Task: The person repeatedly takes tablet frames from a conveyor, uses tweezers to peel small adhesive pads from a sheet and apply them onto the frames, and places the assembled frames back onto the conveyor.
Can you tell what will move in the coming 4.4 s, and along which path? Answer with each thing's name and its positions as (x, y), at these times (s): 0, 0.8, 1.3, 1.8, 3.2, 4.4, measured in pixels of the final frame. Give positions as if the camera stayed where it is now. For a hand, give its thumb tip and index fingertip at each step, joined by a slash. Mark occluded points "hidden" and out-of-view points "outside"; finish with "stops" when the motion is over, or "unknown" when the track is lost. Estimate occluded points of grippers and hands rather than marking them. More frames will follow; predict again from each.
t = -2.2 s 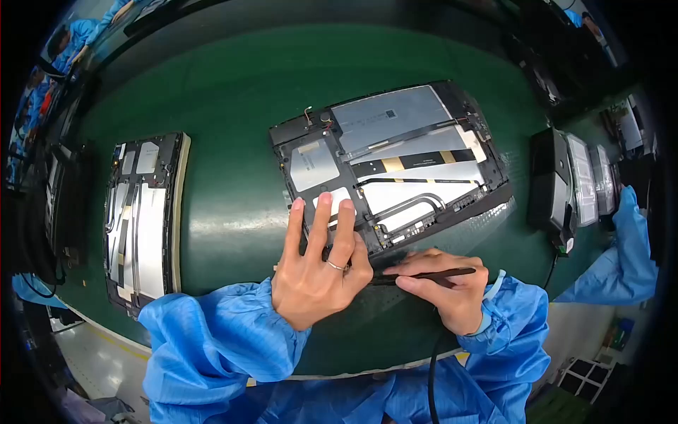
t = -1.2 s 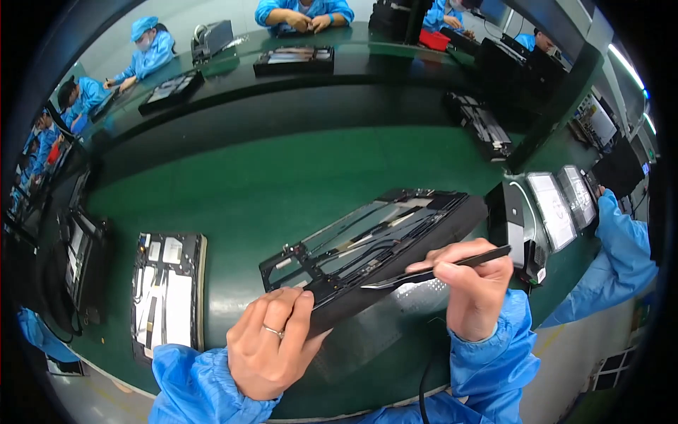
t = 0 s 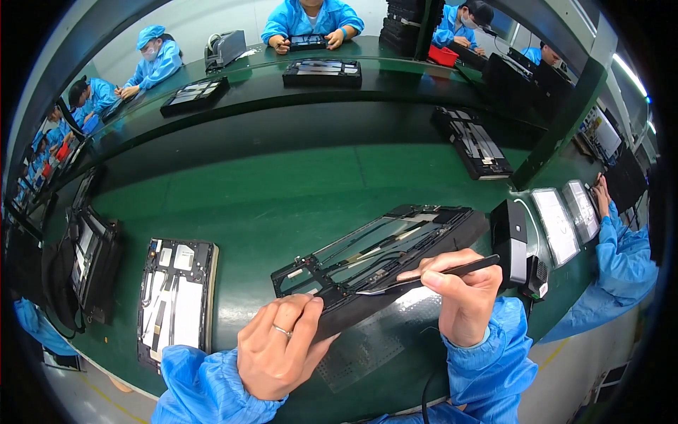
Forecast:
black tweezers: (431, 278) (444, 328) (455, 305) (420, 303) (412, 295) (483, 172)
tablet frame on black foam: (378, 263) (389, 255) (249, 143) (248, 156) stops
tablet frame on taped black foam: (474, 142) (474, 142) (474, 142) (474, 142) (474, 142) (458, 155)
left hand: (323, 333)/(318, 300) (328, 328)/(331, 303) (233, 175)/(240, 155) (328, 306)/(335, 268) (359, 354)/(373, 319) (427, 206)/(414, 175)
right hand: (427, 278)/(428, 269) (422, 334)/(444, 318) (438, 309)/(445, 297) (409, 307)/(409, 298) (405, 297)/(403, 295) (481, 166)/(481, 166)

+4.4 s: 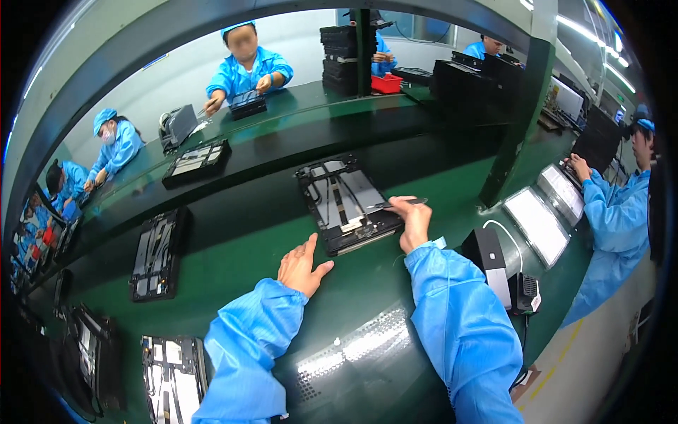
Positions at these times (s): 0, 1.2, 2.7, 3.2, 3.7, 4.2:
black tweezers: (398, 204) (478, 379) (446, 389) (429, 375) (540, 206) (408, 218)
tablet frame on taped black foam: (345, 204) (383, 342) (372, 351) (384, 326) (427, 279) (334, 295)
left hand: (330, 265)/(312, 234) (339, 404)/(324, 389) (338, 409)/(330, 397) (386, 396)/(397, 384) (330, 323)/(322, 294) (260, 353)/(258, 337)
right hand: (393, 198)/(394, 198) (460, 389)/(463, 377) (433, 393)/(427, 380) (398, 366)/(409, 364) (544, 201)/(541, 192) (425, 217)/(416, 211)

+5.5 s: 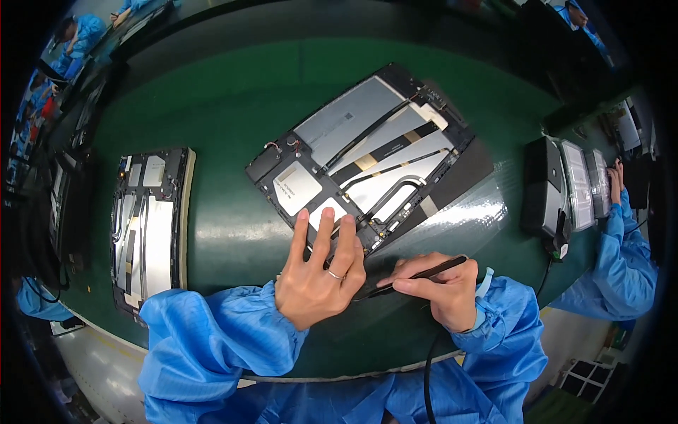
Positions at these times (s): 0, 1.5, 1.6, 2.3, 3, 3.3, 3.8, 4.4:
black tweezers: (415, 277) (462, 167) (461, 167) (460, 167) (455, 211) (412, 230) (404, 256) (405, 231)
tablet frame on taped black foam: (368, 159) (379, 90) (380, 87) (382, 87) outside (210, 18) (113, 65) (113, 65)
right hand: (399, 284)/(395, 279) (456, 168)/(457, 153) (455, 168)/(455, 153) (451, 165)/(449, 147) (453, 216)/(455, 204) (399, 231)/(400, 223) (390, 258)/(391, 248) (403, 232)/(403, 228)

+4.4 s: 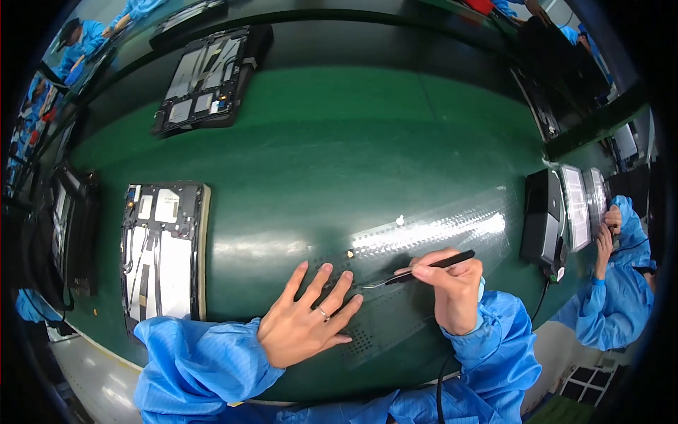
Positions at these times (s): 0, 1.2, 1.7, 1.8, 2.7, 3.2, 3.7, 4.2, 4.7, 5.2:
black tweezers: (421, 270) (305, 303) (538, 264) (565, 287) (546, 307) (556, 279) (558, 258) (561, 244) (567, 249) (565, 241)
tablet frame on cream-edged foam: (164, 258) (219, 248) (375, 234) (386, 236) (367, 222) (391, 218) (420, 212) (444, 206) (455, 202) (463, 197)
left hand: (345, 341)/(362, 300) (232, 348)/(203, 327) (316, 343)/(326, 320) (320, 342)/(327, 317) (320, 334)/(303, 290) (343, 329)/(334, 283) (379, 312)/(384, 269) (407, 297)/(421, 255) (415, 281)/(440, 265) (425, 270)/(459, 252)
right hand: (419, 272)/(419, 267) (310, 299)/(301, 292) (555, 253)/(551, 255) (566, 285)/(567, 281) (529, 311)/(544, 296) (535, 289)/(543, 270) (542, 265)/(550, 246) (544, 250)/(551, 238) (547, 253)/(555, 248) (545, 249)/(557, 244)

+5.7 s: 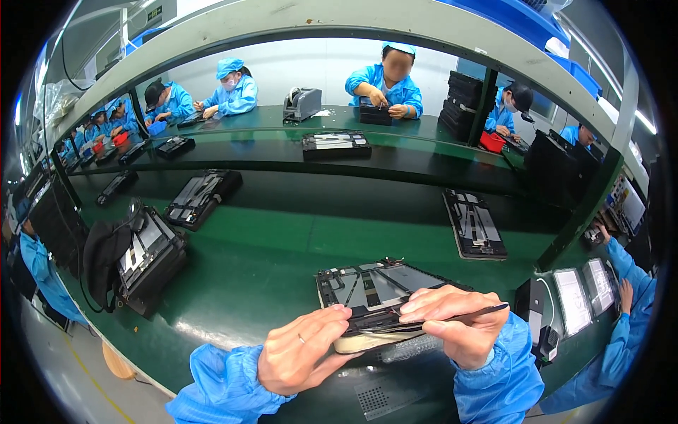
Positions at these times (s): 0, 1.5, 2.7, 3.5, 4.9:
black tweezers: (445, 320) (524, 269) (441, 390) (499, 317) (512, 306)
tablet frame on cream-edged foam: (381, 301) (443, 304) (434, 323) (451, 313) (466, 308)
left hand: (351, 351)/(342, 321) (388, 348)/(397, 317) (400, 373)/(401, 365) (403, 365)/(412, 331) (420, 361)/(430, 325)
right hand: (426, 331)/(428, 321) (530, 268)/(526, 266) (429, 395)/(429, 391) (500, 317)/(501, 310) (507, 308)/(508, 300)

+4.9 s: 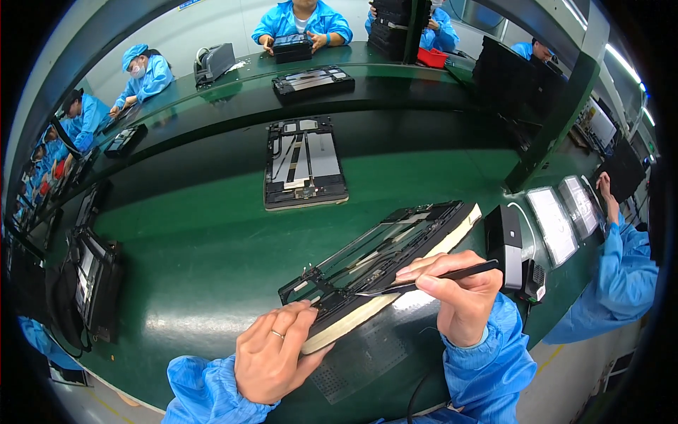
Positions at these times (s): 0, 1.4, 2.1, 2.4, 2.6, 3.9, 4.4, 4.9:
black tweezers: (432, 281) (395, 317) (385, 319) (393, 314) (397, 311) (309, 163) (455, 220) (521, 278)
tablet frame on cream-edged foam: (379, 270) (176, 181) stops
tablet frame on cream-edged foam: (304, 162) (304, 162) (304, 162) (304, 162) (304, 162) (269, 168) (400, 203) (526, 311)
left hand: (321, 347)/(313, 310) (211, 218)/(186, 197) (338, 365)/(346, 336) (346, 364)/(354, 333) unknown
right hand: (424, 285)/(424, 272) (387, 321)/(389, 312) (374, 323)/(374, 316) (384, 319)/(384, 312) (388, 316)/(387, 310) (308, 159)/(308, 157) (468, 211)/(464, 207) (522, 280)/(520, 277)

